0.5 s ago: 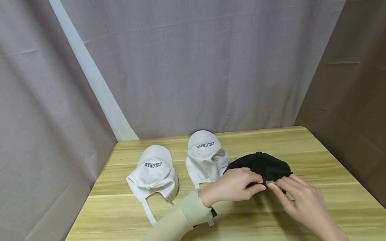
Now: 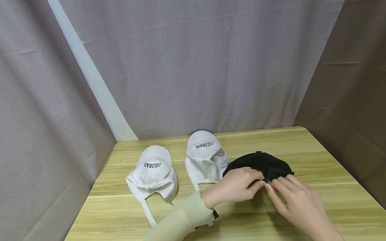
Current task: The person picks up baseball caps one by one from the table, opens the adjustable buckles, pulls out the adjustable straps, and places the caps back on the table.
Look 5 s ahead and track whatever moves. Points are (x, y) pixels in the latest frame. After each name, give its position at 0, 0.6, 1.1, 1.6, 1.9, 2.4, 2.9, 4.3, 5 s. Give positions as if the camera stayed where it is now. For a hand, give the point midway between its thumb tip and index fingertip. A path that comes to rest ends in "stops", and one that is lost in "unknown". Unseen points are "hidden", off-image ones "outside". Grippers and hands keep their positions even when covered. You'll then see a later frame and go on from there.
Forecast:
black baseball cap: (260, 165) (260, 164) (261, 166) (262, 167) (257, 168) (263, 169) (263, 167) (264, 190) (265, 190)
left hand: (267, 183) (270, 185) (266, 186) (262, 186) (271, 186) (261, 182) (237, 170) outside outside
right hand: (276, 189) (281, 190) (286, 187) (289, 186) (281, 189) (294, 188) (304, 185) (313, 227) (308, 235)

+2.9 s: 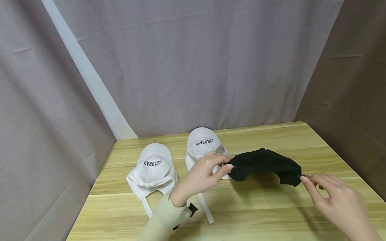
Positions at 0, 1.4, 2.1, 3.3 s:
black baseball cap: (265, 164) (266, 187) (266, 187) (262, 177)
left hand: (238, 168) outside outside (266, 199)
right hand: (306, 182) (314, 223) (310, 231) (277, 192)

